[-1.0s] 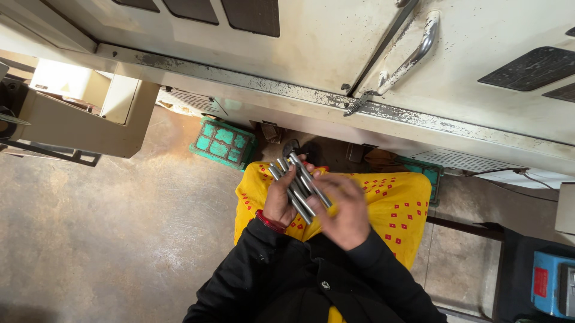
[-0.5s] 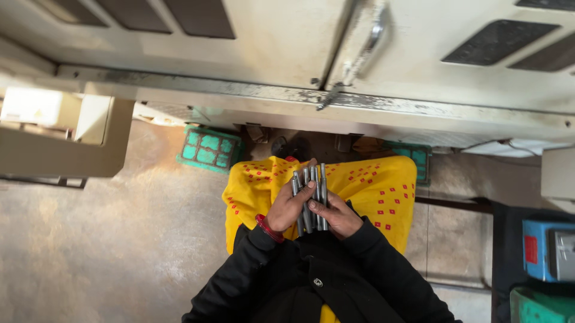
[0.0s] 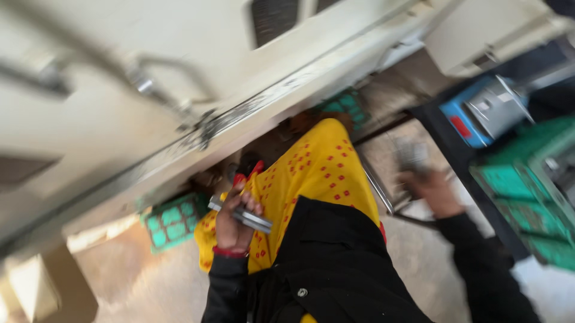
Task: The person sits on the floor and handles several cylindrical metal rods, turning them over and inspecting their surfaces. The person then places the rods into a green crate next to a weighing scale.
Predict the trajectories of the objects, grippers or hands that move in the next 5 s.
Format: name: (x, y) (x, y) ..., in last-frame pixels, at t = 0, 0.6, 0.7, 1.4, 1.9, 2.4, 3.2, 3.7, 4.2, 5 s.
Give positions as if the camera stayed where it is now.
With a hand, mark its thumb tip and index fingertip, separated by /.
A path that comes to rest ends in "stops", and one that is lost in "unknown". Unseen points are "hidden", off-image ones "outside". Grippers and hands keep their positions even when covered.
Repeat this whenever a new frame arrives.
bunch of steel rods: (411, 157) outside outside hidden hidden hidden hidden hidden hidden hidden
single steel rod: (239, 218) (280, 221) (277, 224) (276, 225) (249, 218) (222, 239) (256, 259) (238, 231) (108, 306) (27, 166)
single steel rod: (243, 213) (285, 219) (282, 221) (282, 223) (254, 213) (235, 221) (239, 220) (242, 219) (209, 123) (178, 107)
left hand: (240, 197)/(244, 184) (281, 210)/(285, 202) (277, 211)/(281, 203) (275, 212)/(279, 204) (249, 210)/(250, 195) (234, 233)/(235, 210) (245, 239)/(255, 225) (243, 238)/(248, 229) (121, 257)/(136, 236) (28, 133)/(64, 104)
right hand: (402, 178)/(402, 183) outside outside outside (351, 152)/(348, 139) (251, 232)/(238, 224) (244, 230)/(217, 225) (240, 222)/(226, 226) (189, 110)/(172, 110) (159, 121)/(162, 119)

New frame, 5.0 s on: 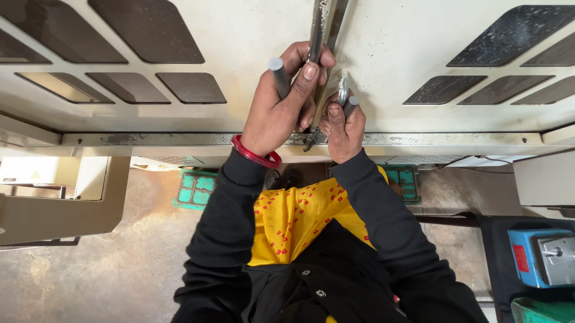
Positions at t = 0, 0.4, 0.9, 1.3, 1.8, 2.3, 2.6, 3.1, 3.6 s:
single steel rod: (282, 81) (288, 65) (254, 73) (218, 70) (161, 69) (127, 75) (121, 77) (124, 78) (126, 75)
cream sliding machine door with windows and bar handle: (184, 67) (179, 60) (156, 61) (137, 59) (95, 63) (68, 70) stops
cream sliding machine door with windows and curved chrome handle: (436, 67) (440, 59) (444, 59) (453, 57) (452, 54) (448, 58) stops
left hand: (313, 66)/(328, 62) (314, 47)/(321, 52) (278, 50)/(289, 56) (233, 43)/(247, 51) (166, 37)/(183, 45) (119, 39)/(140, 50) (111, 41)/(134, 49) (112, 44)/(134, 49) (117, 41)/(139, 50)

